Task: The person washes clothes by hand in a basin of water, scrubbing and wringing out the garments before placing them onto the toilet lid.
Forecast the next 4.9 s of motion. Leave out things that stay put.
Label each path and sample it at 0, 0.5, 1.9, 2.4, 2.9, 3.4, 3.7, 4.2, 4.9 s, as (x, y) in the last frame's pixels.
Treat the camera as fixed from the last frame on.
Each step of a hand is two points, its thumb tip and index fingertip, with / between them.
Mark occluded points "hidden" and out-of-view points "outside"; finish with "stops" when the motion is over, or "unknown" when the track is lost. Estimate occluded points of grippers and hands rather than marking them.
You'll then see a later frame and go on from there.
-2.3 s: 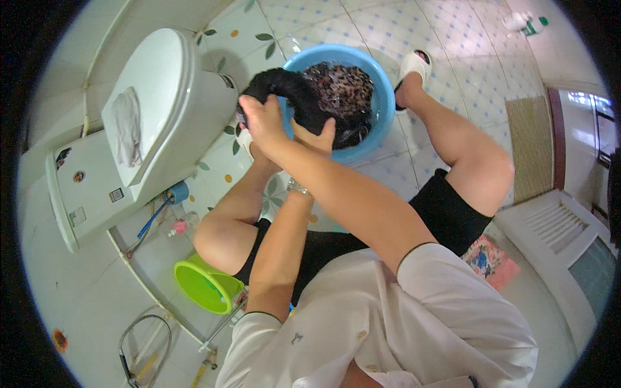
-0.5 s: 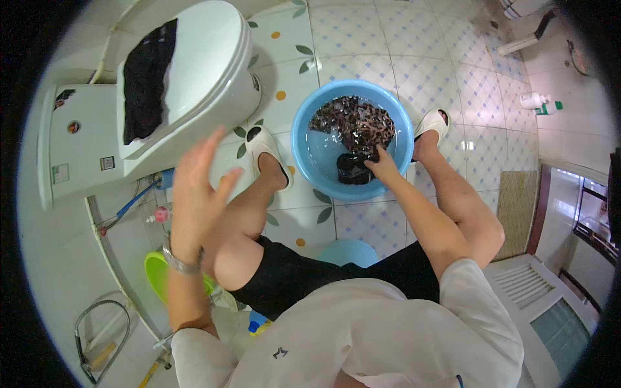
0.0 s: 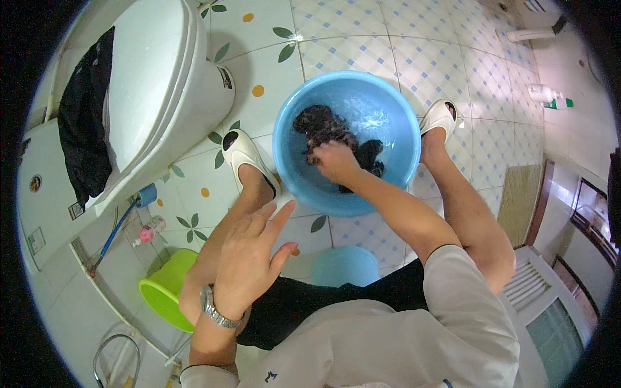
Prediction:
black garment with checkered pattern: (369, 158) (369, 158) (367, 172) (335, 130) (327, 131) (354, 116) (316, 129) (334, 132) (333, 137)
leopard-print underwear: (324, 131) (340, 148) (343, 172) stops
left hand: (290, 245)/(288, 204) (305, 241)/(308, 203) (303, 206)/(301, 159) (313, 139)/(317, 133) (316, 125)/(335, 130) (341, 128)/(351, 126) (313, 124)/(331, 126) (325, 127)/(340, 128) (334, 132)/(331, 129)
right hand: (322, 159)/(320, 150) (336, 169)/(338, 153) (366, 135)/(358, 133) (352, 138)/(357, 130) (332, 142)/(334, 135) (361, 105)/(367, 101) (320, 140)/(324, 138) (337, 127)/(342, 117) (351, 125)/(351, 105)

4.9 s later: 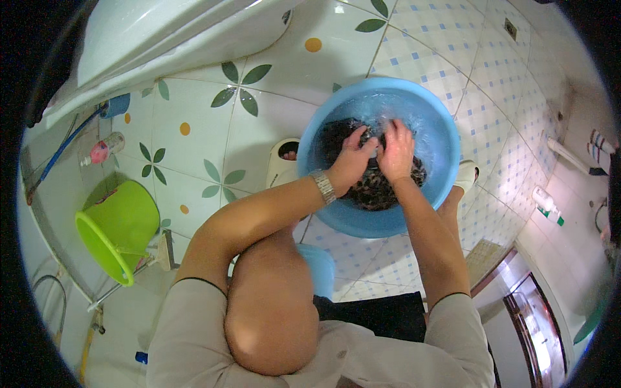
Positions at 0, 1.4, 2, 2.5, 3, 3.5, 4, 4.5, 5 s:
black garment with checkered pattern: (373, 144) (377, 132) (368, 130) (373, 128) (388, 143) (370, 122) (367, 142) (366, 130) (371, 151)
left hand: (376, 140)/(368, 129) (371, 133)/(381, 144) (372, 140)/(374, 143) (373, 152)/(369, 143) (378, 136)/(393, 147) (366, 131)/(364, 129) (359, 125)/(373, 131) (366, 139)/(352, 127) (365, 122)/(383, 131)
right hand: (387, 136)/(400, 118) (383, 144)/(386, 142) (376, 150)/(380, 144) (379, 139)/(392, 122) (387, 170)/(380, 168) (378, 137)/(384, 122) (363, 154)/(369, 144) (386, 130)/(388, 126) (365, 168)/(366, 164)

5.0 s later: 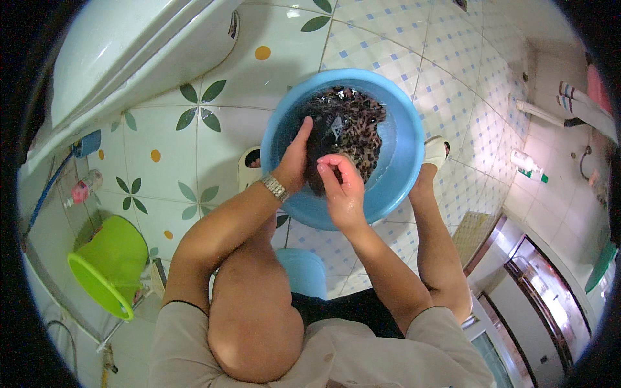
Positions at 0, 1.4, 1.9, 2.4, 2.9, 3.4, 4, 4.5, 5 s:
black garment with checkered pattern: (323, 145) (291, 99) (335, 125) (345, 139) (328, 132) (288, 72) hidden hidden hidden
leopard-print underwear: (359, 131) (359, 131) (359, 131) (359, 131) (359, 131) (359, 131) (355, 139) (374, 157) (347, 138)
left hand: (312, 119)/(333, 124) (312, 114)/(304, 99) (332, 113)/(346, 120) (349, 120)/(352, 100) (325, 113)/(343, 120) unknown
right hand: (320, 163)/(320, 159) (322, 115)/(316, 111) (337, 134)/(346, 107) (353, 130)/(352, 106) (331, 136)/(330, 110) (349, 158)/(353, 138) (323, 178)/(333, 150) (320, 180)/(321, 161) (345, 138)/(359, 121)

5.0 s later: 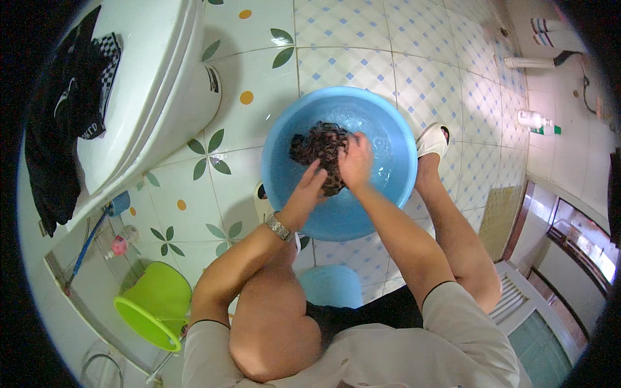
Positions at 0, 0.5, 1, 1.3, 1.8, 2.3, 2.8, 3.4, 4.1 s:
leopard-print underwear: (325, 153) (313, 157) (318, 159) (314, 156) (308, 147) (321, 147) (308, 147) (295, 151) (301, 150)
left hand: (322, 170)/(320, 165) (304, 153)/(323, 155) (323, 169)/(323, 162) (328, 178)/(308, 161) (312, 159)/(324, 157) (325, 163)/(319, 162) (312, 158)/(318, 159) (307, 150)/(315, 147) (325, 167)/(306, 158)
right hand: (343, 151)/(351, 132) (322, 164)/(323, 158) (337, 135)/(345, 136) (347, 147)/(354, 126) (322, 156)/(329, 155) (337, 149)/(346, 139) (322, 138)/(333, 145) (318, 161)/(321, 155) (330, 154)/(330, 133)

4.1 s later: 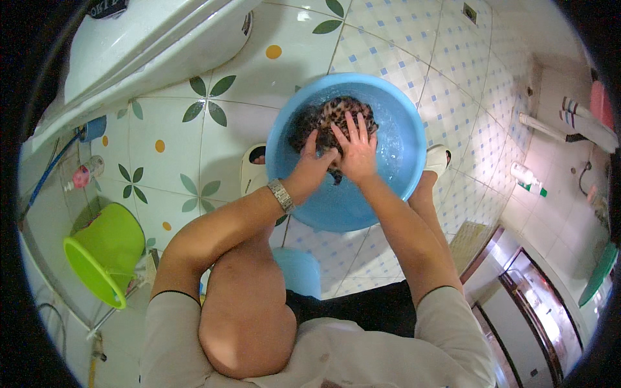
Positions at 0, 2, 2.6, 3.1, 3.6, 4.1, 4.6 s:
leopard-print underwear: (332, 126) (338, 136) (328, 165) (350, 139) (343, 133) (340, 147) (349, 150)
left hand: (335, 151)/(315, 135) (338, 158)/(329, 145) (322, 122)/(346, 133) (350, 165)/(338, 140) (338, 149)/(319, 137) (332, 142)/(333, 138) (325, 161)/(324, 132)
right hand: (339, 139)/(346, 119) (357, 133)/(367, 120) (326, 185)/(332, 172) (373, 141)/(384, 130) (352, 135)/(365, 116) (352, 156)/(352, 150) (389, 170)/(386, 165)

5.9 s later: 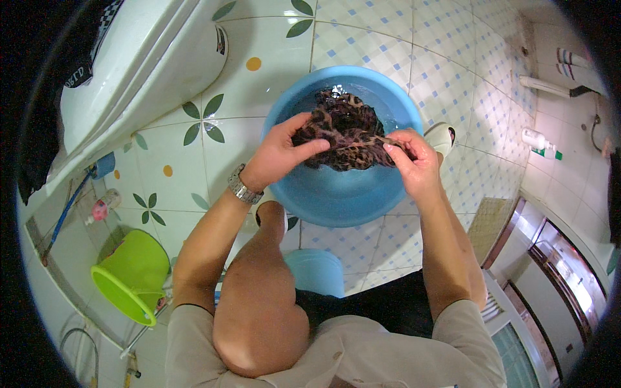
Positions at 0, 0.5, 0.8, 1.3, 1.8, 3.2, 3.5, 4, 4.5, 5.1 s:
leopard-print underwear: (344, 134) (329, 130) (346, 143) (416, 184) (481, 300) (339, 138) (337, 140) (343, 154) (436, 334) (346, 153)
left hand: (322, 134)/(326, 129) (357, 182)/(358, 168) (350, 196)/(349, 178) (314, 149)/(316, 145) unknown
right hand: (387, 147)/(390, 141) (354, 191)/(345, 143) (386, 202)/(381, 181) (501, 216)/(499, 202) (561, 272)/(571, 258) (359, 144)/(360, 127) (350, 142)/(348, 129) (400, 147)/(397, 139) (588, 286)/(594, 249) (387, 158)/(386, 147)

